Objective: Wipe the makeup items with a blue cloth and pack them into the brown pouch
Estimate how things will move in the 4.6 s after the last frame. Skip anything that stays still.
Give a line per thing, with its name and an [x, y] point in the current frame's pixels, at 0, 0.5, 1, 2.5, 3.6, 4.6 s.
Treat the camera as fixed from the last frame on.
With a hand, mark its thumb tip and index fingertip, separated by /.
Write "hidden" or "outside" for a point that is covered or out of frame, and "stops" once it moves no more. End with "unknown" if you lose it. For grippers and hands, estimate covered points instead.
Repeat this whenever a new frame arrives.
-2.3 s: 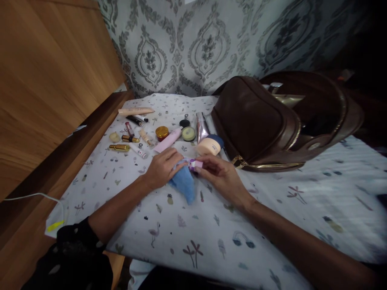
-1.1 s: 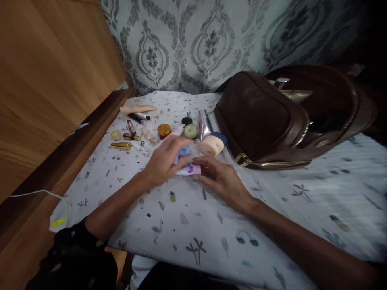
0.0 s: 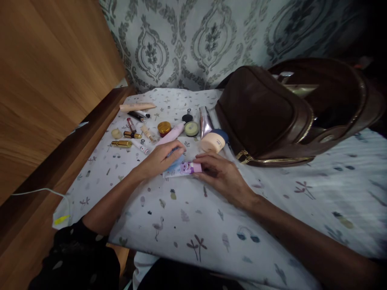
blue cloth: [175, 161] [181, 172] [173, 161] [187, 163] [185, 162] [176, 156]
white and purple tube with pink cap: [186, 169] [185, 175] [183, 174] [193, 166] [195, 163] [195, 157]
left hand: [184, 149]/[185, 154] [189, 157]/[188, 162] [175, 141]/[180, 148] [186, 162]/[194, 157] [185, 159]/[190, 157] [182, 155]/[183, 152]
right hand: [193, 172]/[191, 164] [192, 178]/[187, 171] [192, 178]/[186, 168] [197, 165]/[193, 157] [197, 167]/[192, 154] [204, 157]/[202, 146]

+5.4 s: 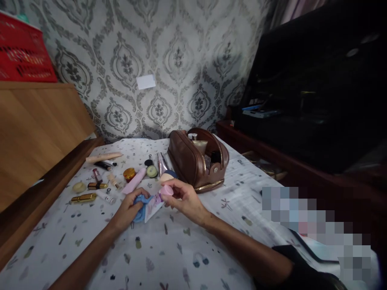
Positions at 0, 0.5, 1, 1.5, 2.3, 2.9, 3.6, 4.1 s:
blue cloth: [141, 208] [194, 202] [201, 192] [206, 184] [206, 183] [191, 189] [161, 194] [155, 200]
white and purple tube with pink cap: [157, 201] [227, 170] [238, 144] [221, 155] [215, 167] stops
cream jar with navy lid: [168, 176] [168, 176] [168, 176] [168, 176] [168, 176] [168, 176] [166, 180] [165, 188]
left hand: [145, 203]/[147, 200] [194, 190]/[201, 187] [195, 185]/[211, 164] [197, 195]/[219, 179] [202, 189]/[221, 180] [194, 195]/[203, 188] [153, 193]/[162, 178] [151, 190]/[154, 190]
right hand: [159, 198]/[162, 189] [236, 159]/[235, 159] [247, 128]/[250, 127] [221, 143]/[221, 145] [213, 162]/[211, 163] [220, 163]/[217, 156] [165, 187]/[164, 169] [163, 191]/[163, 179]

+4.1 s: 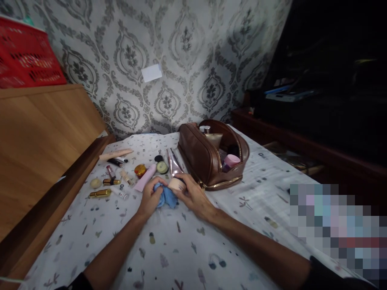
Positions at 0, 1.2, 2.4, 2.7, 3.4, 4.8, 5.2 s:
blue cloth: [167, 197] [157, 191] [176, 200] [169, 193] [160, 200] [162, 193] [164, 193]
cream jar with navy lid: [177, 185] [176, 191] [176, 197] [176, 199] [170, 195] [173, 185] [173, 185]
left hand: [163, 188]/[166, 187] [151, 175]/[156, 179] [177, 199]/[183, 191] [175, 191]/[176, 184] [164, 179]/[167, 183] [165, 182]/[163, 173] [177, 194]/[169, 178]
right hand: [175, 189]/[174, 177] [172, 199]/[173, 184] [171, 208]/[170, 190] [170, 210]/[170, 192] [170, 206]/[167, 180] [175, 187]/[178, 180] [176, 183]/[175, 178]

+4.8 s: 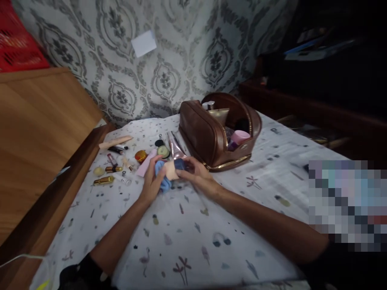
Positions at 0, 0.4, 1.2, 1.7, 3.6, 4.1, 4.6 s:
blue cloth: [163, 177] [165, 177] [164, 187] [164, 186] [164, 186] [160, 183] [160, 182]
cream jar with navy lid: [175, 169] [174, 169] [171, 168] [171, 168] [172, 168] [173, 180] [173, 168]
left hand: [165, 166]/[163, 157] [179, 178]/[170, 162] [165, 165]/[171, 165] [163, 163]/[169, 166] [164, 165]/[169, 164] [169, 168]/[169, 170] [163, 165]/[166, 160]
right hand: [176, 171]/[179, 163] [177, 166]/[176, 161] [175, 173]/[176, 153] [174, 177]/[175, 156] [181, 161]/[176, 162] [179, 163]/[176, 167] [173, 180]/[178, 158]

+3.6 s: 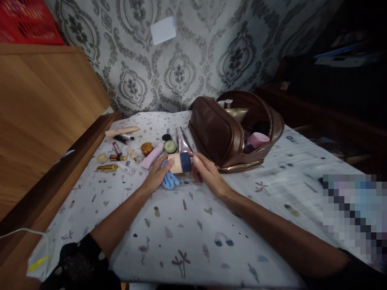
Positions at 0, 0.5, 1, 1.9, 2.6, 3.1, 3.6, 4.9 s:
blue cloth: [170, 180] [167, 176] [166, 175] [174, 171] hidden hidden hidden [211, 112]
cream jar with navy lid: [180, 163] [180, 175] [181, 163] [184, 162] [247, 107] [211, 99] hidden [221, 100]
left hand: [173, 158]/[177, 159] [177, 162]/[176, 164] [172, 159]/[174, 154] [180, 145]/[185, 149] [224, 115]/[235, 118] [217, 113]/[222, 112] [216, 115]/[221, 111] [218, 116]/[229, 107]
right hand: [192, 157]/[184, 158] [189, 159]/[184, 163] [181, 174]/[187, 154] [194, 164]/[191, 147] [280, 106]/[302, 74] [219, 99]/[217, 87] [214, 105]/[207, 101] [247, 86]/[239, 88]

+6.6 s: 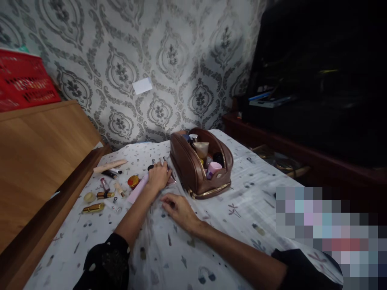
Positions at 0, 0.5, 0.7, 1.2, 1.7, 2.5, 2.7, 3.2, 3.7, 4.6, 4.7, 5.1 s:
blue cloth: [152, 188] [160, 182] [153, 193] [118, 183] [119, 183] [115, 184] [115, 184] [124, 178] [157, 205] [160, 203] [157, 206] [154, 207]
small white tube with black cap: [115, 171] [115, 171] [115, 171] [115, 171] [115, 171] hidden hidden hidden [166, 198] [169, 204] [168, 204] [166, 203]
left hand: [170, 170]/[166, 165] [159, 184]/[163, 175] [144, 193]/[154, 184] [112, 182]/[118, 174] [113, 182]/[120, 176] unknown
right hand: [165, 205]/[159, 204] [167, 201]/[162, 202] [164, 202]/[162, 202] [164, 202]/[162, 203] [165, 203]/[162, 203] [165, 204]/[162, 204] [165, 204]/[161, 204] [166, 204]/[161, 204] [164, 196]/[160, 197] [164, 210]/[163, 191] [165, 211]/[163, 193] [166, 207]/[165, 204]

